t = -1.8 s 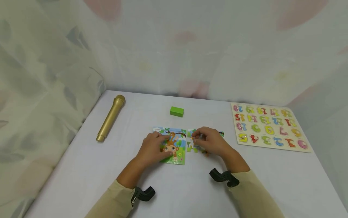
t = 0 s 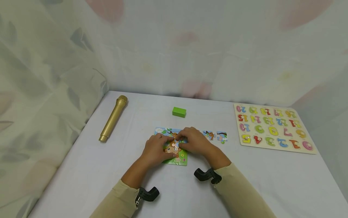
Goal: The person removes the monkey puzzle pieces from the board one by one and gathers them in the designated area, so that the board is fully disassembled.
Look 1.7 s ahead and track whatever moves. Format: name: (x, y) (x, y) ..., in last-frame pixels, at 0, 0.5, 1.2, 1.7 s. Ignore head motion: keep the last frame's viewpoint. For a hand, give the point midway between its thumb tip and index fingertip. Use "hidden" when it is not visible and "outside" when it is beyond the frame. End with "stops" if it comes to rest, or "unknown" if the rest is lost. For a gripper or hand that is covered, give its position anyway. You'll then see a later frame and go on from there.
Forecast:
jigsaw piece with monkey eye and ear: (179, 146) (180, 146) (180, 145) (191, 146)
right hand: (174, 143) (173, 142) (174, 141) (186, 141)

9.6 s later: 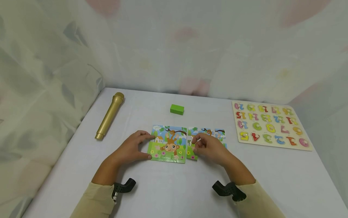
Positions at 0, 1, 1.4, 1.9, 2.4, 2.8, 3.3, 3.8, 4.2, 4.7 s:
green corner jigsaw piece with flowers: (192, 152) (191, 159) (192, 159) (192, 164) stops
left hand: (149, 147) (149, 147) (149, 148) (153, 148) (159, 153) stops
right hand: (190, 148) (189, 156) (189, 156) (182, 151) (164, 150) (164, 153) (164, 153) (162, 152) (162, 150) (166, 147)

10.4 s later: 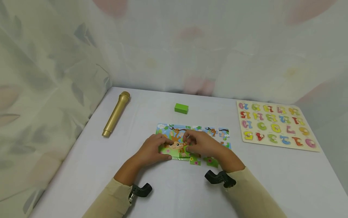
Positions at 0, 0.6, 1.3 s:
green corner jigsaw piece with monkey hand: (184, 151) (203, 152) (225, 159)
right hand: (181, 146) (199, 147) (223, 154)

